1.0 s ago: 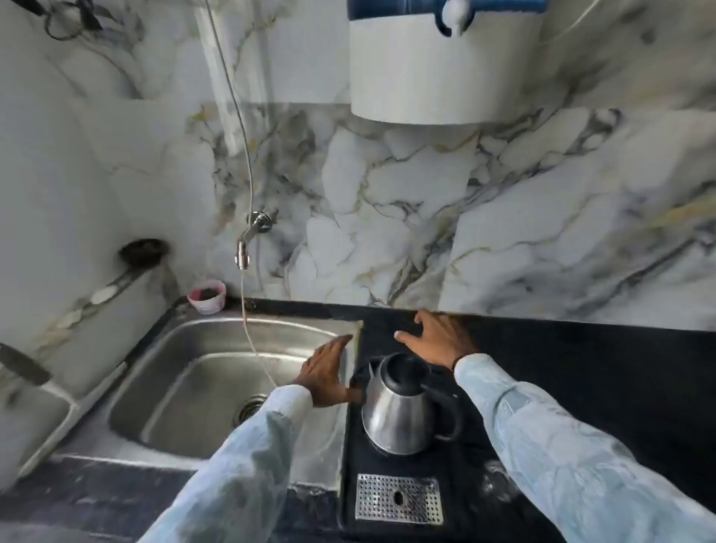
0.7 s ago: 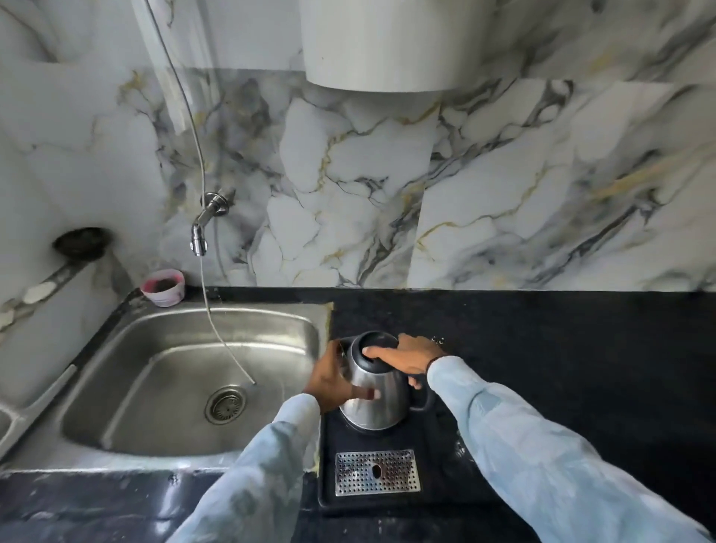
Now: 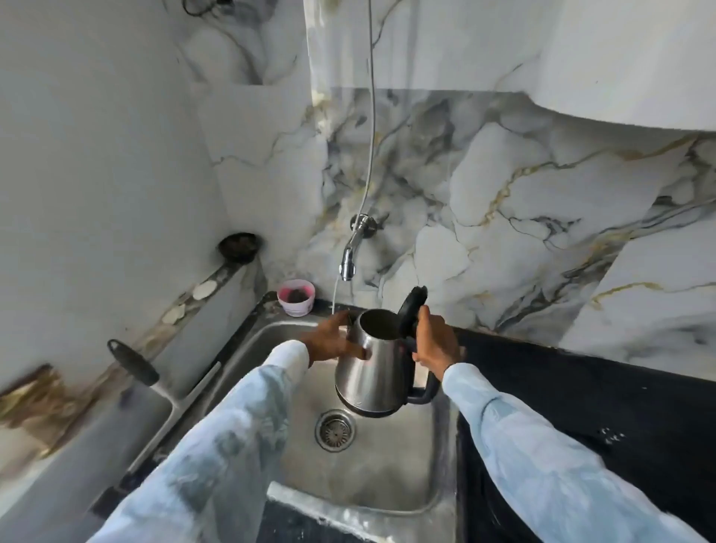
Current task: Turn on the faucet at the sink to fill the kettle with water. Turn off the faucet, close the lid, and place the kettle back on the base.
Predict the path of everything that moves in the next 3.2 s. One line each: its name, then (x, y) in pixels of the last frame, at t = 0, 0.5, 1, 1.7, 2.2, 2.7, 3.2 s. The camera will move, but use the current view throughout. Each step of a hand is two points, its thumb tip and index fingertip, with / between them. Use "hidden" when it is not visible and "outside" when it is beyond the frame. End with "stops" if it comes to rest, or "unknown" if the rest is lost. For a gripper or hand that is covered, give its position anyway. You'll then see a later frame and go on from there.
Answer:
steel electric kettle with black lid and handle: (378, 363) (343, 329) (345, 329) (345, 321) (347, 322) (343, 319) (349, 329)
left hand: (365, 355)/(361, 325) (353, 268)/(346, 273) (353, 270)/(341, 277) (353, 273)/(347, 278) (343, 323)/(328, 304) (350, 272)/(343, 272) (342, 287)/(346, 298)
right hand: (420, 310)/(410, 340) (376, 291)/(367, 307) (377, 293)/(376, 312) (378, 285)/(374, 305) (378, 280)/(373, 308) (377, 276)/(369, 304) (374, 280)/(371, 313)

